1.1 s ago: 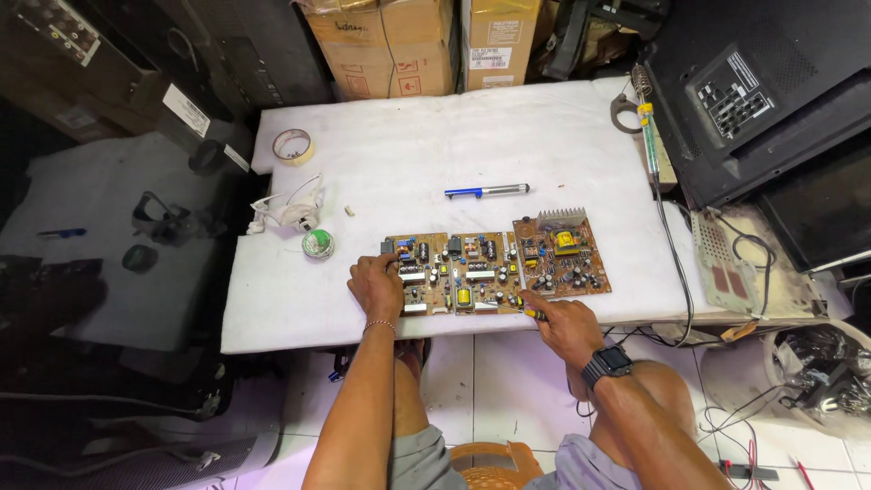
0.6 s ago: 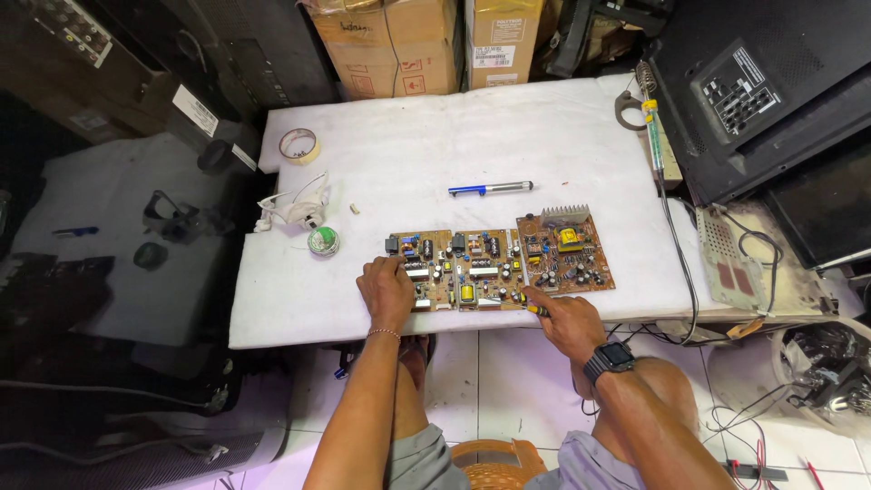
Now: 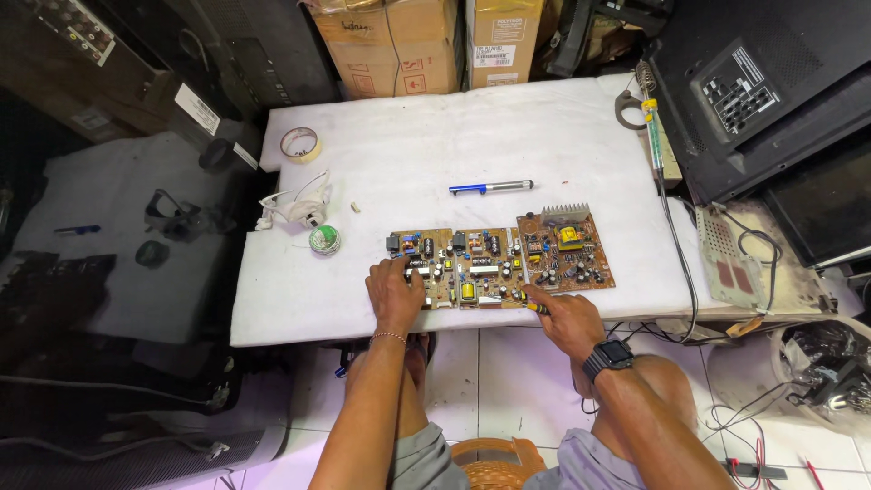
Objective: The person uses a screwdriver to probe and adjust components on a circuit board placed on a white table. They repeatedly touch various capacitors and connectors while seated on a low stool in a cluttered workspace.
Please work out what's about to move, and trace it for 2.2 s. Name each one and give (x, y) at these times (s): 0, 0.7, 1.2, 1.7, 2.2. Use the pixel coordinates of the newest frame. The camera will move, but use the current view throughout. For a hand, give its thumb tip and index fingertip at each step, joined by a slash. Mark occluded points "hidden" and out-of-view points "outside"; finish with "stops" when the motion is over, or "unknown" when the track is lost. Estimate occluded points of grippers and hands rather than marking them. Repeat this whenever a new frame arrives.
left hand: (414, 275)/(409, 262) (433, 276)/(435, 264) (437, 273)/(434, 263) (438, 272)/(434, 263) (458, 284)/(457, 284)

